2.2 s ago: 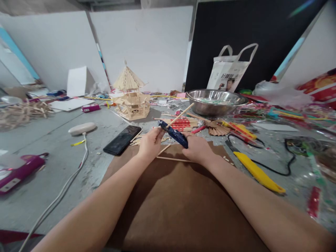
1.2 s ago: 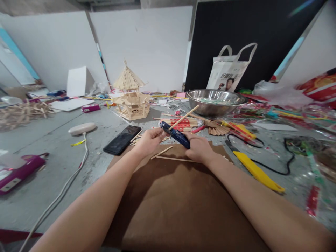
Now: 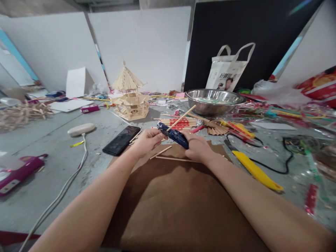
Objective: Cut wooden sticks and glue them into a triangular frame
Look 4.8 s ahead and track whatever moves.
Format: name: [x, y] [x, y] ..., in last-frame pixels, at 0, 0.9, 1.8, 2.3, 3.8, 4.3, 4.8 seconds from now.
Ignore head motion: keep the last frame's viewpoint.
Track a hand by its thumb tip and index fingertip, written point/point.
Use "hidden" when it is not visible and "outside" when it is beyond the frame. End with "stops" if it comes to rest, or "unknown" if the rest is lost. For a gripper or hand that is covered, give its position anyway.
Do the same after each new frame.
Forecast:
blue cutting pliers: [176, 137] [178, 143] [182, 145] [192, 143] stops
wooden stick: [178, 119] [170, 128] [166, 136] [160, 140] hidden hidden hidden
long wooden stick: [182, 160] [182, 160] [182, 160] [182, 160] [182, 160] [182, 160] [193, 173]
short wooden stick: [161, 153] [161, 153] [161, 153] [161, 153] hidden [175, 163] [179, 167]
left hand: [167, 134]/[166, 141] [164, 136]/[161, 143] [162, 140]/[161, 144] [156, 139]/[158, 140] [154, 148]/[157, 146] [173, 161]/[172, 163] [175, 169]/[173, 169]
right hand: [184, 148]/[178, 132] [180, 150]/[182, 152] [179, 152]/[183, 155] [186, 143]/[186, 149] [188, 142]/[187, 148] stops

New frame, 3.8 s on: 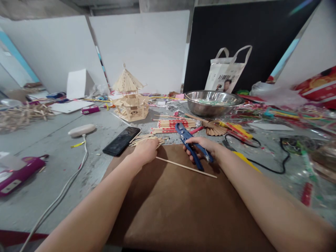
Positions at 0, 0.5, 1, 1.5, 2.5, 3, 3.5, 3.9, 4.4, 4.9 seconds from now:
blue cutting pliers: [192, 144] [192, 144] [191, 144] [191, 142] [190, 132] stops
long wooden stick: [186, 167] [186, 167] [192, 172] [188, 170] [182, 154] [176, 150] [175, 150] [178, 153] [180, 157] [172, 160]
short wooden stick: hidden [173, 162] [176, 167] [177, 166] hidden hidden hidden hidden hidden [165, 140]
left hand: [153, 148]/[156, 147] [172, 161]/[171, 163] [174, 169]/[172, 169] [171, 169]/[171, 171] [180, 161]/[177, 161] [180, 159]/[176, 161] [179, 159]/[176, 159] [179, 159]/[176, 159] [177, 161]/[176, 158] [170, 140]/[171, 142]
right hand: [187, 143]/[186, 148] [187, 143]/[185, 148] [187, 142]/[185, 148] [185, 140]/[185, 147] [174, 119]/[175, 120] [167, 117]/[169, 116] [165, 118]/[167, 117] [163, 129]/[165, 129] [175, 144]/[175, 145] [186, 157]/[186, 159]

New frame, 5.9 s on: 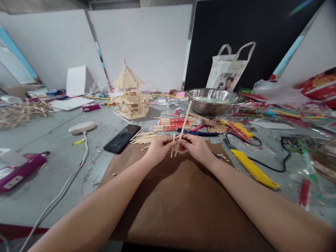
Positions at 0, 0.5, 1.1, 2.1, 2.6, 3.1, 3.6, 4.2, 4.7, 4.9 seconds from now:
blue cutting pliers: [195, 135] [195, 135] [195, 135] [195, 135] [191, 138] [191, 138] [186, 137] [179, 136] stops
long wooden stick: [184, 127] [176, 126] [176, 126] [177, 127] [171, 124] [170, 124] [169, 120] [173, 120] [176, 122] [176, 122]
left hand: [178, 143]/[181, 142] [176, 144]/[179, 142] [177, 145]/[176, 146] [177, 146]/[178, 150] [172, 141]/[171, 146] [171, 141]/[171, 145] [165, 136]/[163, 142] [160, 135]/[159, 136] [163, 136]/[161, 137] [163, 137]/[161, 138]
right hand: [179, 141]/[174, 140] [176, 149]/[170, 138] [177, 150]/[170, 147] [175, 151]/[170, 149] [189, 148]/[195, 127] [195, 147]/[197, 133] unknown

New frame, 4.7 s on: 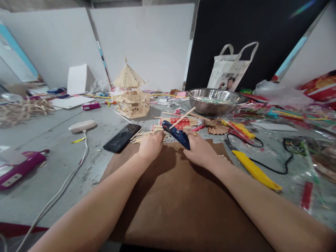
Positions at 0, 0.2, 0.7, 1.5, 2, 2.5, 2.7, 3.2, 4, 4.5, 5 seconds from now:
blue cutting pliers: [178, 136] [179, 136] [178, 136] [180, 138] [185, 147] [187, 147] [187, 142] [181, 133] [178, 136] [180, 137] [180, 139]
long wooden stick: [177, 122] [177, 122] [177, 122] [176, 124] [174, 136] [175, 136] [175, 130] [180, 119] [180, 121] [185, 121] [183, 122]
left hand: [163, 136]/[161, 136] [163, 136]/[161, 138] [163, 137]/[161, 138] [165, 138]/[162, 142] [166, 143]/[164, 147] [168, 142]/[165, 145] [167, 137]/[165, 140] [165, 129]/[166, 136] [168, 134]/[170, 135] [171, 134]/[170, 141] [171, 135]/[172, 141]
right hand: [187, 148]/[184, 132] [187, 148]/[184, 134] [188, 148]/[186, 139] [186, 148]/[186, 145] [187, 155]/[190, 159] [187, 155]/[190, 158] [187, 151]/[188, 153] [187, 145]/[183, 130] [185, 148]/[181, 131] [187, 148]/[181, 130] [190, 150]/[181, 135]

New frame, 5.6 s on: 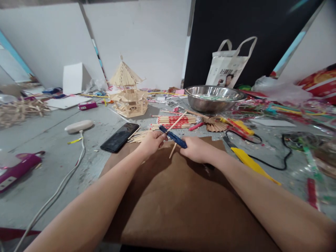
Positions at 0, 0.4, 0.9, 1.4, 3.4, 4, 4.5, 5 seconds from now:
blue cutting pliers: [177, 141] [180, 146] [179, 145] [188, 132] [199, 135] stops
long wooden stick: [174, 125] [172, 132] [170, 130] hidden [174, 130] [175, 138] stops
short wooden stick: [173, 150] [173, 150] [173, 150] [172, 142] [162, 137] [170, 142] [170, 144] [171, 139]
left hand: [167, 134]/[167, 141] [168, 138]/[166, 146] [168, 139]/[166, 147] [172, 146]/[168, 145] [168, 135]/[167, 138] [173, 145]/[173, 148] [175, 146]/[176, 150] [173, 139]/[177, 141]
right hand: [182, 150]/[181, 150] [182, 154]/[183, 156] [181, 154]/[183, 156] [186, 138]/[193, 136] [176, 123]/[174, 123] [174, 140]/[172, 139] stops

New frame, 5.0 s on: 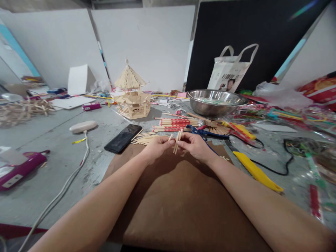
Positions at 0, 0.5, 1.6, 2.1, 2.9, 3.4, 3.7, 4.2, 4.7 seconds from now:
long wooden stick: [178, 141] [175, 144] [176, 145] [174, 145] [174, 144] [175, 144] [175, 143] [162, 134] [161, 139]
short wooden stick: [176, 142] [171, 145] [173, 145] [172, 145] [172, 144] [173, 144] [173, 143] [160, 134] [159, 139]
left hand: [176, 142]/[180, 143] [178, 142]/[181, 137] [180, 147]/[183, 141] [178, 147]/[181, 143] [177, 141]/[179, 135] [179, 144]/[181, 141] [179, 143]/[181, 143] [165, 132]/[164, 138] [167, 134]/[166, 136]
right hand: [176, 143]/[175, 142] [173, 149]/[172, 151] [175, 152]/[175, 156] [172, 152]/[169, 153] [172, 151]/[171, 154] [173, 152]/[171, 154] [173, 151]/[170, 153] [196, 143]/[202, 129] [208, 145]/[208, 138]

